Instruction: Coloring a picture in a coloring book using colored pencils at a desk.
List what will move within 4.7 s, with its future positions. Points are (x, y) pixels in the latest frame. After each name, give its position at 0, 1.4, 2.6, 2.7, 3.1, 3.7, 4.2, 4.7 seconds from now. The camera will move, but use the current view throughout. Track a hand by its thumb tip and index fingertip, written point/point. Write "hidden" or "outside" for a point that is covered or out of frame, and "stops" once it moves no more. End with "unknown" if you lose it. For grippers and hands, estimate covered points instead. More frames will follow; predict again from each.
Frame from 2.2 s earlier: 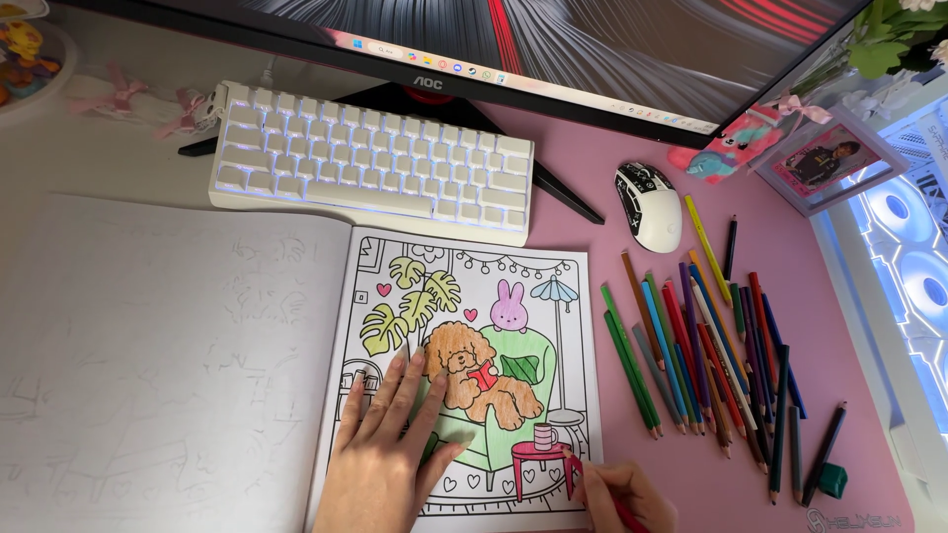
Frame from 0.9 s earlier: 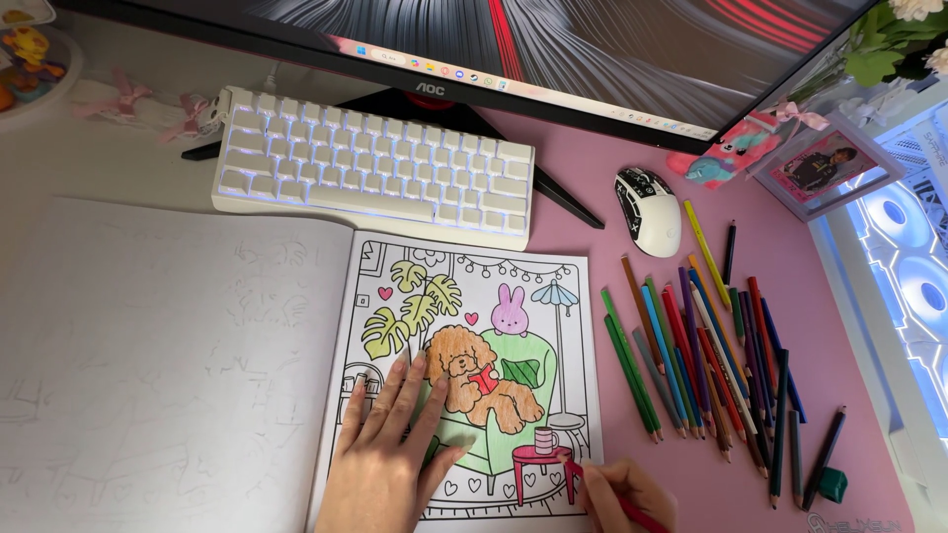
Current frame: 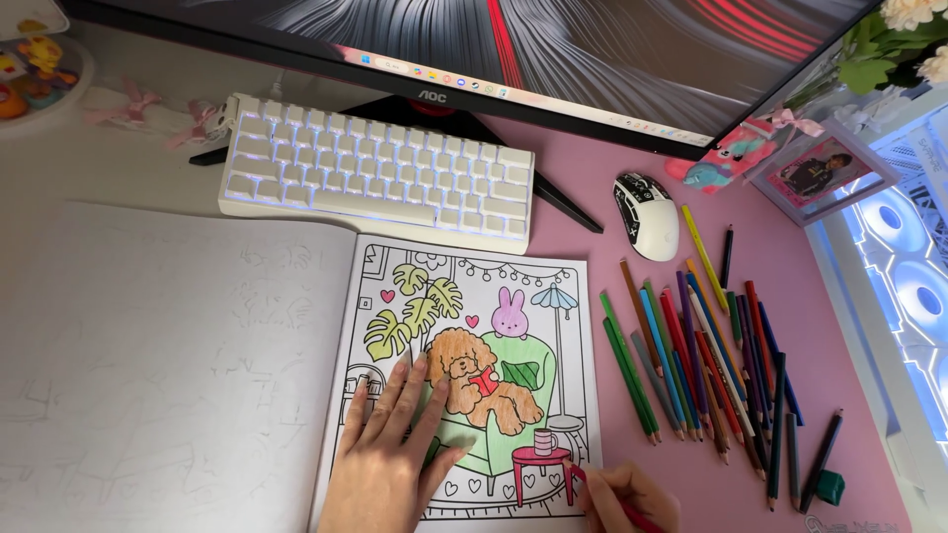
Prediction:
crimson colored pencil: (633, 514) (600, 511) (673, 467) (671, 466) (648, 504) (610, 510) (592, 508) (592, 504)
right hand: (594, 479)/(592, 497) (567, 482)/(570, 497) (594, 460)/(605, 476) (593, 472)/(604, 484) (585, 478)/(590, 482) (576, 484)/(581, 492) (555, 487)/(560, 492) (558, 482)/(566, 489)

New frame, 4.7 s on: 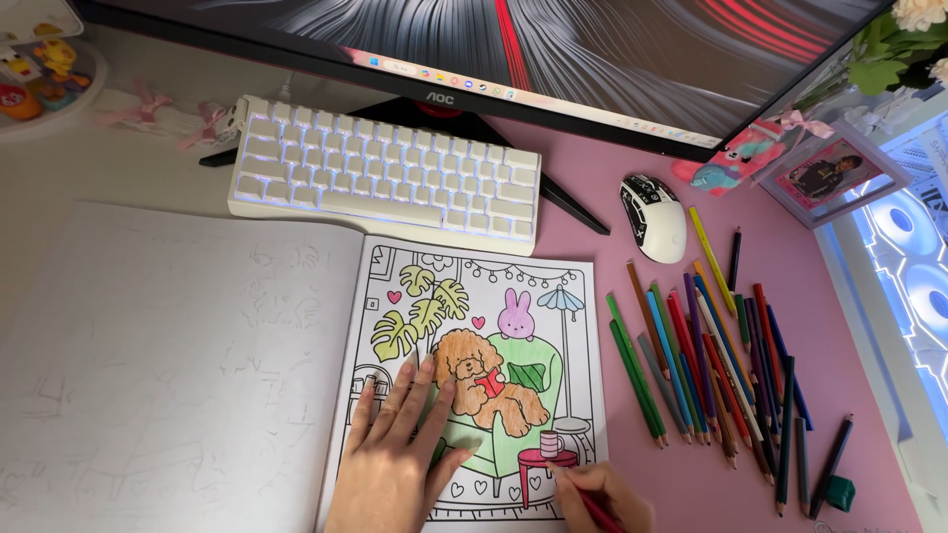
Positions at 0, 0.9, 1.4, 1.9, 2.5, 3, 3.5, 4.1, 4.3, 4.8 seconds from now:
crimson colored pencil: (595, 509) (596, 499) (596, 501) (598, 503) (591, 508) (607, 507) (617, 501) (607, 510) (595, 507) (620, 511)
right hand: (561, 486)/(569, 494) (557, 475)/(557, 476) (556, 474)/(555, 476) (557, 470)/(558, 478) (564, 476)/(571, 491) (569, 472)/(571, 482) (576, 474)/(579, 473) (575, 477)/(569, 474) (560, 480)/(553, 483) (569, 478)/(565, 484)

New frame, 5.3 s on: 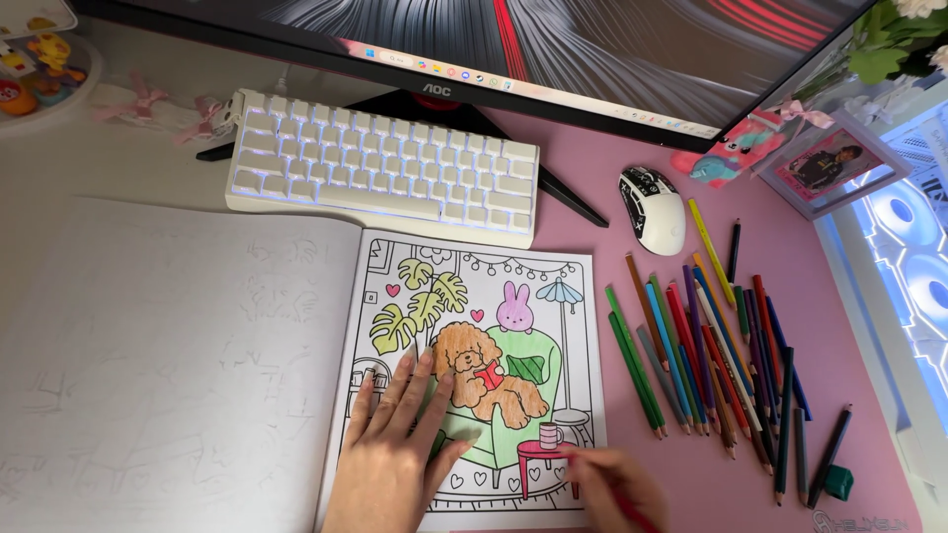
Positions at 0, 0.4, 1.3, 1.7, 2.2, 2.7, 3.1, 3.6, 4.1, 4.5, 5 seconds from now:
crimson colored pencil: (625, 503) (637, 503) (657, 501) (635, 463) (615, 389) (641, 392) stops
left hand: (473, 442)/(446, 382) (473, 441)/(445, 381) (472, 441)/(445, 381) (476, 441)/(450, 384) (473, 440)/(452, 381) (463, 433)/(455, 381) (468, 433)/(458, 380) (444, 434)/(460, 376) (441, 427)/(460, 374) (445, 420)/(459, 372) (451, 422)/(461, 377)
right hand: (578, 472)/(573, 461) (595, 476)/(592, 475) (610, 462)/(609, 462) (608, 477)/(597, 471) (611, 435)/(631, 412) (615, 390)/(636, 342) (652, 375)/(654, 333) (631, 376)/(635, 346) (607, 392)/(613, 359) (726, 396)/(745, 381) (727, 392)/(729, 382)

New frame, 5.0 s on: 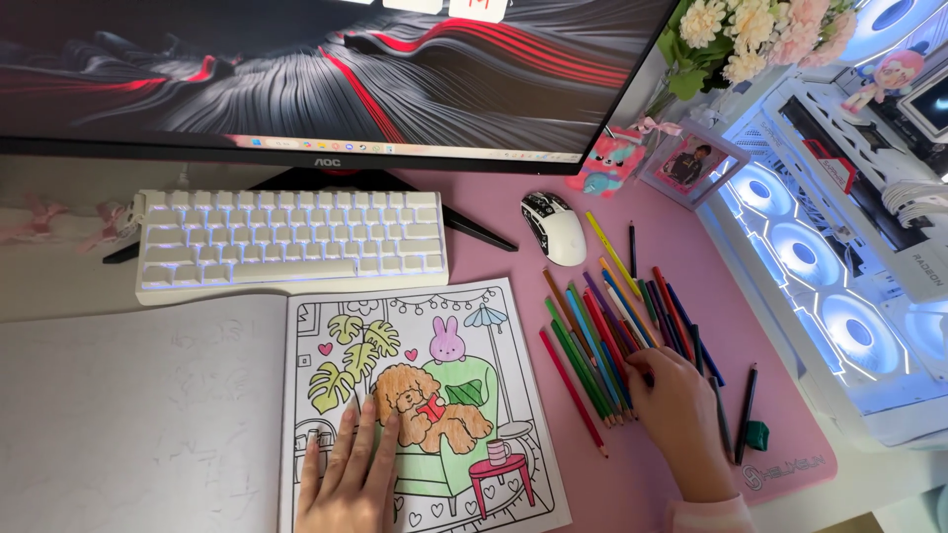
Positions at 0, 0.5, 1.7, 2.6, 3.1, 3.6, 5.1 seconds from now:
pink colored pencil: (606, 335) (606, 335) (520, 432) (452, 462) (458, 481) (461, 490) (619, 351)
left hand: (392, 466)/(392, 419) (396, 468)/(394, 418) (272, 491)/outside (278, 498)/outside (281, 493)/outside (294, 487)/(311, 530) (320, 466)/(339, 477)
right hand: (634, 373)/(634, 363) (636, 368)/(647, 374) (459, 452)/(488, 441) (372, 493)/(367, 480) (369, 503)/(363, 490) (367, 498)/(356, 484) (637, 397)/(645, 387)

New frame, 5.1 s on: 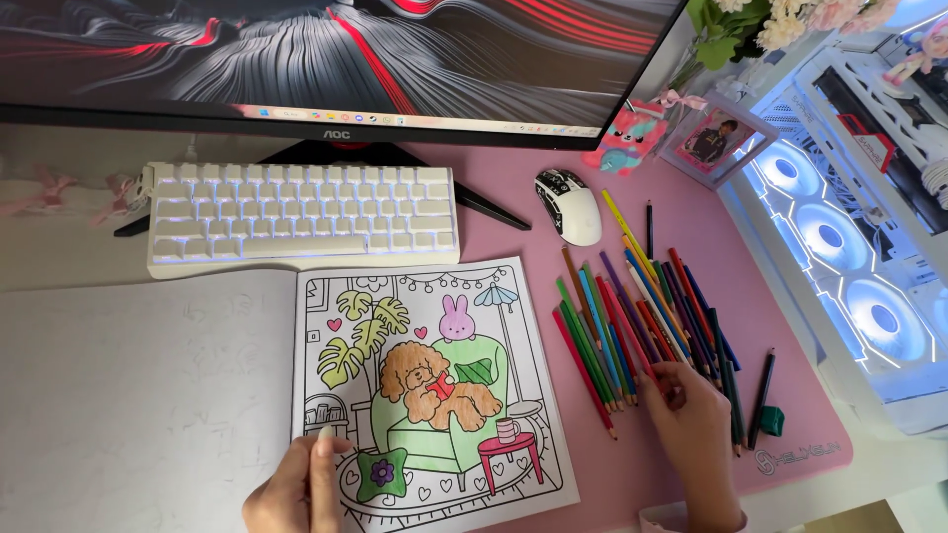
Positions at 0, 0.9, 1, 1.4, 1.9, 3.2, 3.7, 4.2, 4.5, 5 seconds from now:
pink colored pencil: (628, 335) (616, 356) stops
purple colored pencil: (686, 315) (686, 315) (686, 315) (686, 315) (676, 292) (447, 391) (441, 449) (424, 464) stops
left hand: (324, 442)/(343, 453) (326, 441)/(342, 453) (318, 443)/(338, 455) (326, 441)/(339, 451) (329, 441)/(345, 457) (285, 483)/(295, 438) (285, 492)/(300, 424) (254, 509)/(258, 425) (255, 496)/(257, 430) (270, 497)/(266, 433)
right hand: (645, 381)/(654, 372) (657, 349)/(662, 339) (684, 343)/(686, 335) (680, 325)/(693, 322) (679, 322)/(684, 318) (425, 388)/(390, 409) (372, 488)/(369, 469) (356, 511)/(358, 499) (355, 506)/(361, 496) (348, 499)/(349, 486)

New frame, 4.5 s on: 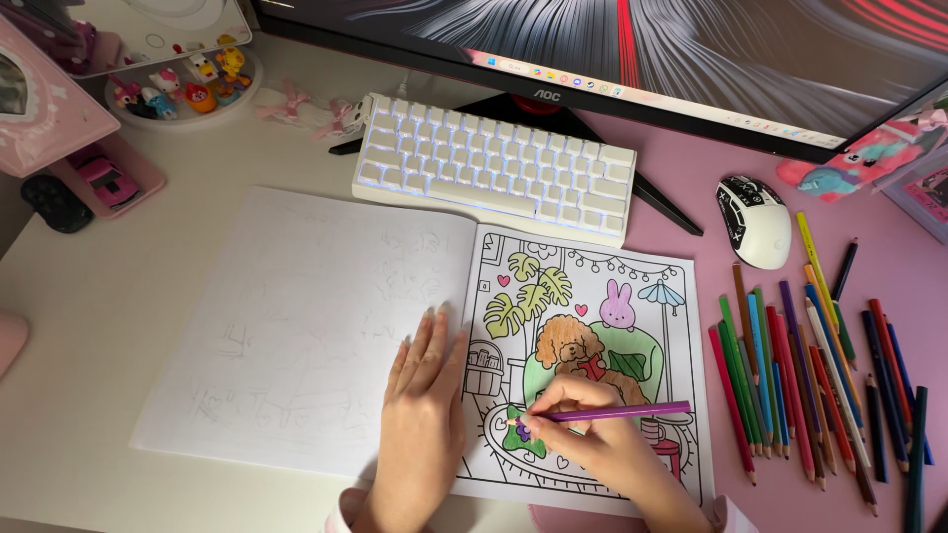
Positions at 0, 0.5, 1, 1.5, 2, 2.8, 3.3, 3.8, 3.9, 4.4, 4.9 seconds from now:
purple colored pencil: (601, 413) (609, 413) (720, 345) (840, 375) stops
brown colored pencil: (810, 429) (810, 429) (810, 429) (810, 429) (810, 429) (789, 367) (707, 360) (587, 345) (589, 350) (596, 350) (588, 345)
left hand: (452, 390)/(467, 335) (466, 395)/(474, 339) (493, 394)/(499, 344) (492, 387)/(490, 353) (496, 387)/(514, 361) (502, 396)/(515, 365) (504, 399)/(513, 357) (494, 397)/(480, 334) (501, 398)/(481, 339) (508, 404)/(479, 335) (504, 406)/(476, 333)
right hand: (529, 430)/(537, 423) (534, 421)/(537, 410) (694, 405)/(710, 430) (822, 410)/(852, 446) (844, 402)/(844, 390) (814, 399)/(836, 415) (710, 334)/(714, 337) (512, 362)/(511, 352) (511, 368)/(514, 358) (511, 368)/(520, 363) (506, 365)/(520, 369)

